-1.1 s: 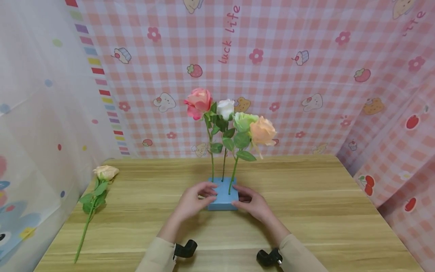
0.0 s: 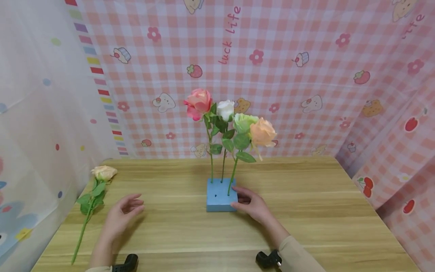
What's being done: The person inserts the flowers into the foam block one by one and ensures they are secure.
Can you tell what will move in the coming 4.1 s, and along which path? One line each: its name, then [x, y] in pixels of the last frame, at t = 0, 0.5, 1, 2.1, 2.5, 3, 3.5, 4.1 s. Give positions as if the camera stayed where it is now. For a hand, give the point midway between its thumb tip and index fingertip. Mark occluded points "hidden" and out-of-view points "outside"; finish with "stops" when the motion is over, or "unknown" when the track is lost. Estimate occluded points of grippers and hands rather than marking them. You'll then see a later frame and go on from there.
cream artificial rose: [92, 202] [92, 202] [92, 202] [93, 203] [95, 203] [108, 200] [108, 196] [109, 186]
left hand: [145, 197] [116, 200] [94, 204] [95, 217] [94, 219] [95, 220] [97, 217] [108, 208]

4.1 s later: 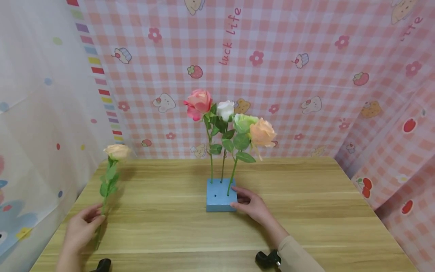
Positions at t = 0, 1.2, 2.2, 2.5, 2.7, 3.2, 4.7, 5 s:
cream artificial rose: [109, 185] [156, 161] [180, 155] [186, 153] [189, 152] [197, 153] [208, 152] [208, 153]
left hand: [107, 207] [159, 185] [185, 179] [192, 178] [196, 177] [205, 178] [215, 175] [216, 176]

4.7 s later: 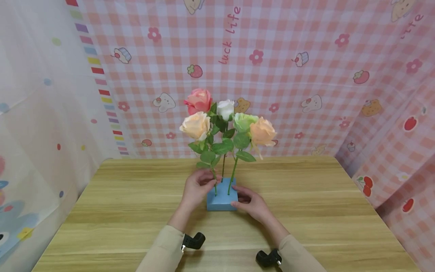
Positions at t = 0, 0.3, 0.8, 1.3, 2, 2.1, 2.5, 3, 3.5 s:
cream artificial rose: [208, 152] [208, 153] [210, 155] [210, 157] stops
left hand: [216, 175] [216, 175] [217, 178] [217, 179] [218, 183] stops

